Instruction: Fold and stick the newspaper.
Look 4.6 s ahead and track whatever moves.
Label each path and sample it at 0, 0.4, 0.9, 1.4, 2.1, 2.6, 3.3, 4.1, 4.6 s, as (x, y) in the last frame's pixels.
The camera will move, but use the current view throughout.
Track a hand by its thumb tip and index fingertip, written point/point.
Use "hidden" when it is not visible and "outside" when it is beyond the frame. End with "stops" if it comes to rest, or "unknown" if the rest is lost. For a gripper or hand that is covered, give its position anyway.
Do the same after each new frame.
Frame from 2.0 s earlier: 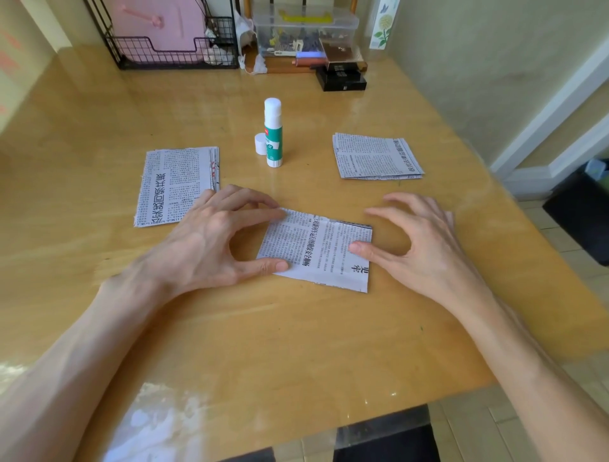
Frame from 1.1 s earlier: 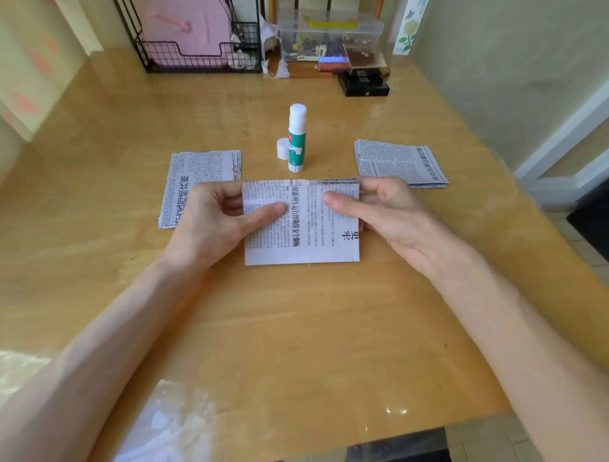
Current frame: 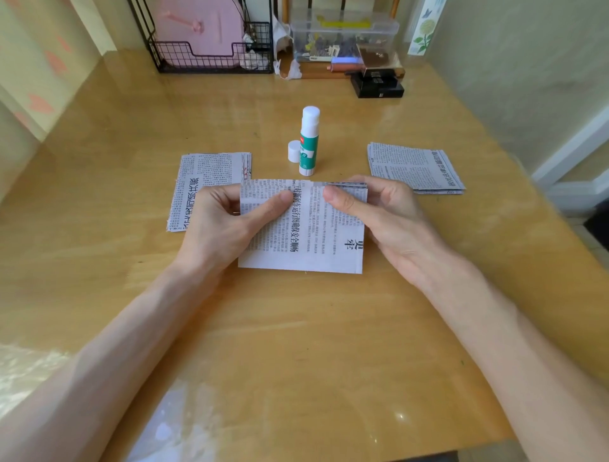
folded newspaper piece: (303, 226) (303, 230) (300, 224) (296, 221) (294, 217) (304, 214) (317, 234) (325, 232) (325, 232)
left hand: (288, 198)/(286, 200) (290, 197)/(285, 206) (289, 200)/(286, 201) (285, 193)/(282, 197) (282, 189)/(280, 194) (293, 199)/(291, 198) (294, 238)/(280, 213) (296, 252)/(280, 214) (300, 254)/(280, 215)
right hand: (328, 196)/(325, 194) (320, 206)/(320, 203) (333, 194)/(329, 191) (333, 192)/(331, 193) (331, 202)/(327, 204) (325, 209)/(326, 200) (301, 229)/(298, 202) (355, 210)/(344, 197) (355, 204)/(351, 192)

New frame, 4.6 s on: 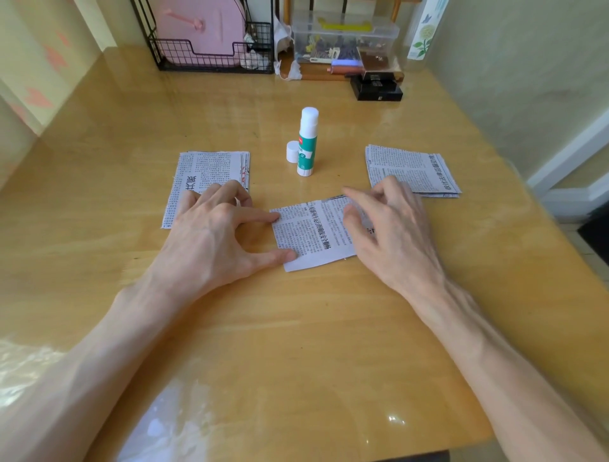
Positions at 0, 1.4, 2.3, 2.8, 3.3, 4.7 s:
left hand: (296, 253)/(277, 214) (299, 265)/(278, 215) stops
right hand: (351, 205)/(348, 193) (309, 253)/(289, 223) (328, 250)/(306, 218) (371, 237)/(363, 220) (318, 265)/(296, 237) (385, 247)/(382, 230)

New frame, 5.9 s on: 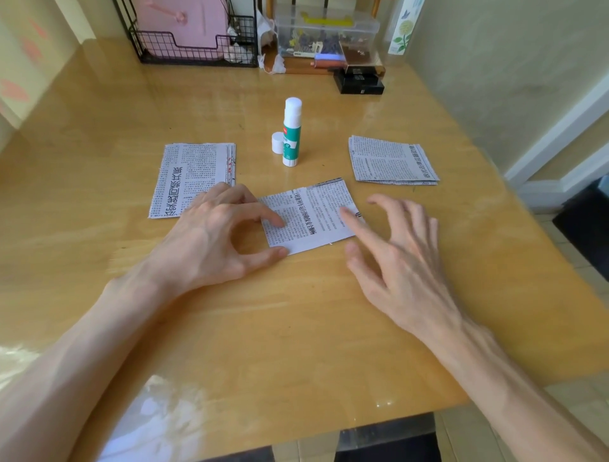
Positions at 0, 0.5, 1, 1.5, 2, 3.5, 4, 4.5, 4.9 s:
folded newspaper piece: (310, 216) (313, 216) (309, 217) (301, 220) (305, 232) (276, 241) (280, 244) stops
green and white glue stick: (291, 133) (291, 133) (291, 133) (291, 133) (291, 133) (291, 133) (339, 146) (379, 148) (388, 149)
left hand: (287, 251)/(285, 223) (289, 248)/(285, 223) (288, 243)/(279, 207) (282, 249)/(275, 192) (274, 260)/(281, 187) (272, 220)/(271, 194) (319, 233)/(309, 209) (319, 237)/(309, 213) (309, 232)/(309, 210)
right hand: (355, 245)/(345, 217) (379, 226)/(379, 243) (334, 201)/(339, 188) (329, 193)/(338, 177) (328, 203)/(332, 195) (280, 156)/(304, 132) (326, 160)/(330, 160) (385, 147)/(376, 152) (390, 146)/(384, 152)

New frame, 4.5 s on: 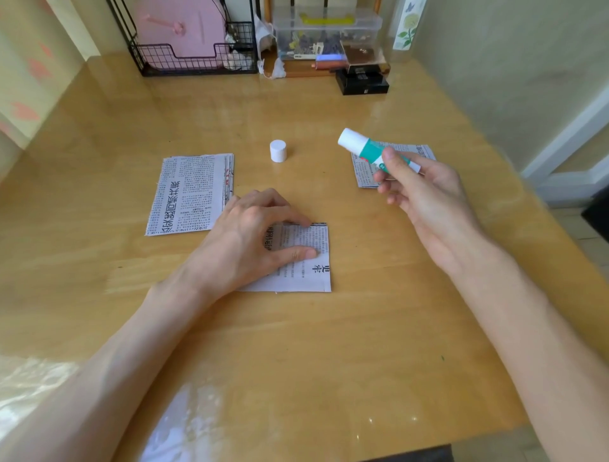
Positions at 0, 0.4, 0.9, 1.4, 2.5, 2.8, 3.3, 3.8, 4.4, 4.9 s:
green and white glue stick: (379, 154) (387, 155) (317, 208) (308, 204) (319, 197) (304, 209) (325, 191) (320, 196) (369, 160) (369, 160)
left hand: (317, 250)/(308, 225) (307, 244)/(307, 222) (293, 247)/(294, 237) (291, 247)/(293, 237) (293, 247)/(292, 237) (294, 246)/(292, 237) (289, 246)/(290, 237) (297, 246)/(290, 231) (299, 239)/(313, 231) (296, 238)/(315, 232)
right hand: (386, 152)/(377, 157) (391, 151)/(385, 158) (312, 216)/(316, 207) (301, 213)/(317, 207) (317, 203)/(320, 192) (303, 216)/(315, 214) (321, 199)/(327, 192) (319, 205)/(330, 201) (364, 167)/(369, 152) (362, 163)/(367, 153)

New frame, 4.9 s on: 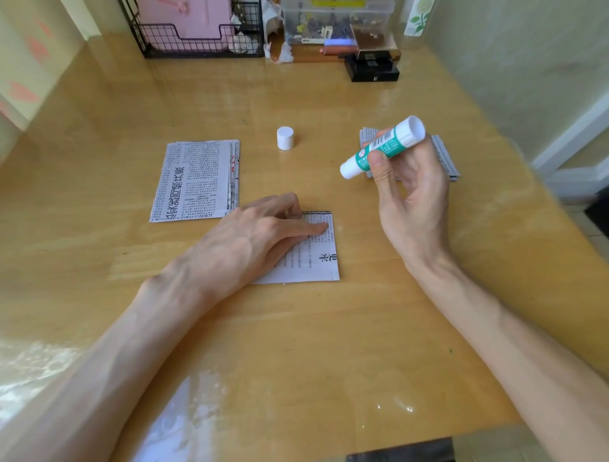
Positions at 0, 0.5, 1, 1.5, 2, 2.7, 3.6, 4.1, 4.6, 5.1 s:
folded newspaper piece: (287, 250) (287, 247) (286, 247) (284, 247) (284, 247) (283, 247) (275, 251) stops
green and white glue stick: (383, 148) (379, 149) (366, 154) (321, 132) (304, 128) stops
left hand: (304, 228)/(323, 222) (318, 241)/(323, 222) (317, 241)/(320, 220) (315, 240)/(326, 211) (313, 240)/(325, 211) (313, 246)/(308, 219) (288, 260)/(278, 231) (289, 260)/(279, 231) (291, 262)/(287, 206) (290, 262)/(289, 193)
right hand: (374, 152)/(380, 141) (374, 152)/(377, 147) (364, 158)/(365, 155) (320, 146)/(324, 128) (297, 148)/(308, 129) (304, 172)/(324, 130) (318, 224)/(318, 166) (310, 224)/(316, 168) (312, 238)/(312, 189) (312, 231)/(313, 216)

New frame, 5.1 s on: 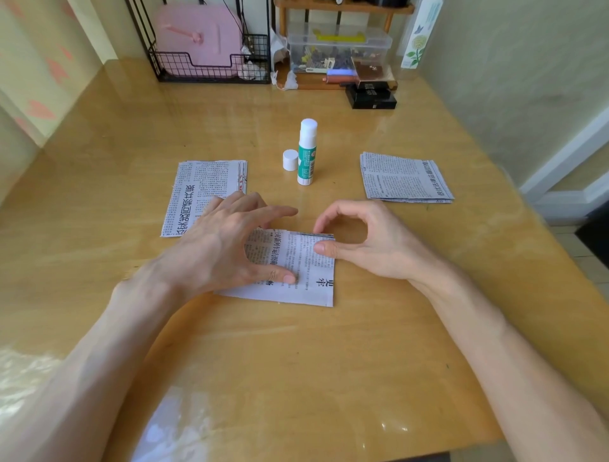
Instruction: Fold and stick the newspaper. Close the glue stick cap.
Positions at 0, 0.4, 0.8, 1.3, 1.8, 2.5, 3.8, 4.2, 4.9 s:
folded newspaper piece: (281, 267) (291, 223) (297, 217) (304, 198) (318, 180) (411, 162) (406, 177) stops
left hand: (296, 278)/(294, 212) (270, 211)/(266, 199) (268, 199)/(267, 204) (287, 210)/(286, 214) (294, 201)/(292, 206) (376, 184)/(370, 168) (276, 208)/(278, 199) (268, 209)/(272, 199) unknown
right hand: (315, 249)/(317, 234) (337, 209)/(337, 190) (333, 217)/(329, 211) (338, 218)/(336, 213) (364, 192)/(361, 191) (456, 167)/(454, 164) (346, 190)/(347, 179) (353, 166)/(352, 149) unknown

